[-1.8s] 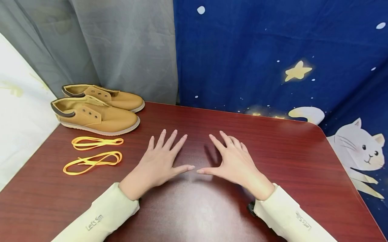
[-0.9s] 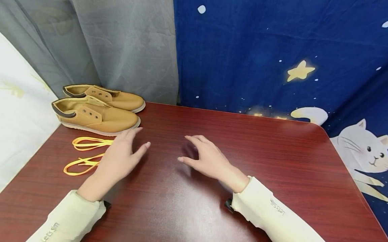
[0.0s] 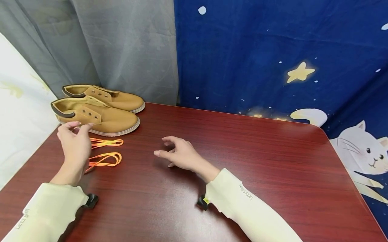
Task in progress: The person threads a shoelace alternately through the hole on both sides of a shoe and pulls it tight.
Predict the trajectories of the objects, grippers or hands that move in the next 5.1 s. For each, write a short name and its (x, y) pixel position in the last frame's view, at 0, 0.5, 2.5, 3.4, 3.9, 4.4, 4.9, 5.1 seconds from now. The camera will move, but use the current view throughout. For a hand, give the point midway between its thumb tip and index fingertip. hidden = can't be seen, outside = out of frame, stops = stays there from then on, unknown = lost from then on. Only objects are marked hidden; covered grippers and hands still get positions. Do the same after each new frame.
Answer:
tan leather shoe: (96, 118) (96, 118) (95, 118) (94, 120) (106, 118) (127, 114) (158, 118) (170, 122)
left hand: (80, 123) (58, 115) unknown
right hand: (154, 147) (144, 145) (127, 125) (130, 126) (143, 124) (167, 121) (196, 125) (207, 129)

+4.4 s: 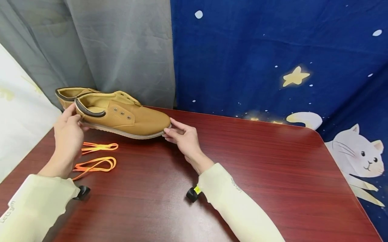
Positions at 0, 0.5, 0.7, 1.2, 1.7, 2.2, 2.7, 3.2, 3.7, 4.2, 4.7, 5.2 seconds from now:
tan leather shoe: (123, 118) (154, 121) (166, 125) (192, 137) (202, 147) (202, 150) stops
orange shoelace: (96, 147) (96, 147) (96, 147) (96, 147) (96, 147) (96, 147) (96, 147) (96, 147) (96, 147) (96, 147) (96, 147) (72, 151)
left hand: (73, 106) (107, 110) (120, 114) (147, 126) (158, 139) (160, 142) (160, 144) (160, 145) (146, 143) (118, 144) (111, 145) (109, 148)
right hand: (163, 124) (193, 129) (204, 132) (227, 143) (237, 153) (236, 155) (237, 157) (237, 157) (237, 157) (236, 157) (238, 156) (235, 158)

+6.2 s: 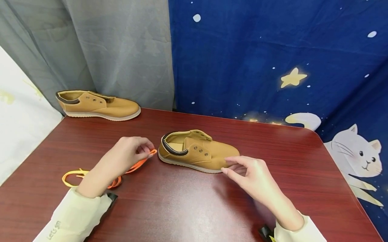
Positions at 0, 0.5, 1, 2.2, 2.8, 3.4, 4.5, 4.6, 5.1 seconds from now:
orange shoelace: (137, 165) (164, 190) (187, 196) (196, 192) (196, 194) (196, 196) (196, 197) (197, 197) (200, 197)
left hand: (148, 154) (170, 165) (191, 163) (201, 147) (200, 154) (200, 154) (202, 155) (202, 154) (203, 147)
right hand: (220, 167) (192, 175) (186, 169) (209, 150) (205, 162) (204, 165) (202, 164) (203, 164) (205, 156)

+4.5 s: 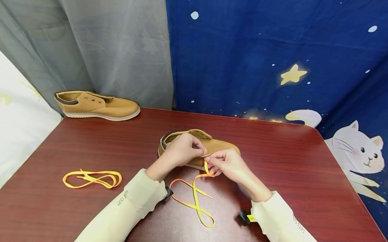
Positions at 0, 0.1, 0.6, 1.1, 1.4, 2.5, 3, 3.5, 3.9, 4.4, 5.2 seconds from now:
orange shoelace: (196, 196) (196, 196) (198, 195) (198, 195) (198, 194) (204, 193) (205, 193) (205, 193) (204, 192) stops
left hand: (202, 154) (202, 153) (203, 146) (205, 149) (204, 147) (204, 137) (205, 143) (203, 141) (204, 141) (200, 131) (199, 134)
right hand: (202, 163) (203, 163) (205, 155) (206, 155) (205, 157) (211, 141) (206, 136) (206, 136) (206, 135) (206, 130) (204, 131)

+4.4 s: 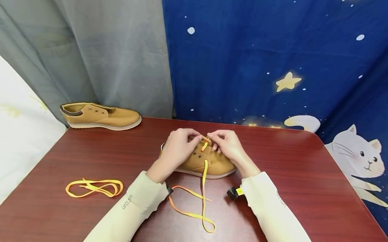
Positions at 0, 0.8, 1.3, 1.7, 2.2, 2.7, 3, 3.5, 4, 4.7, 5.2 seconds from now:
orange shoelace: (203, 197) (203, 197) (203, 188) (205, 170) (204, 162) (204, 158) (203, 156) (203, 159) (202, 158) (204, 148) (202, 149)
left hand: (198, 137) (198, 140) (198, 140) (197, 140) (197, 140) (197, 140) (197, 139) (193, 141) (195, 155) (196, 155) (190, 149)
right hand: (205, 136) (203, 137) (211, 126) (224, 115) (238, 106) (252, 99) (254, 101) (238, 116) (236, 125) (276, 105) (260, 119)

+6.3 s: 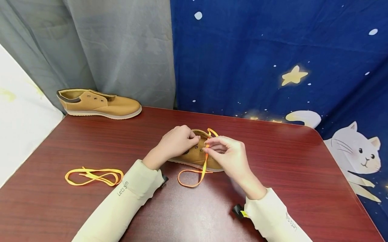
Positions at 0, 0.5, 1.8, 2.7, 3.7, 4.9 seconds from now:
orange shoelace: (204, 165) (205, 165) (205, 158) (206, 157) (206, 152) (206, 151)
left hand: (190, 143) (190, 144) (197, 149) (195, 135) (172, 106) (163, 99)
right hand: (201, 147) (198, 150) (211, 158) (207, 154) stops

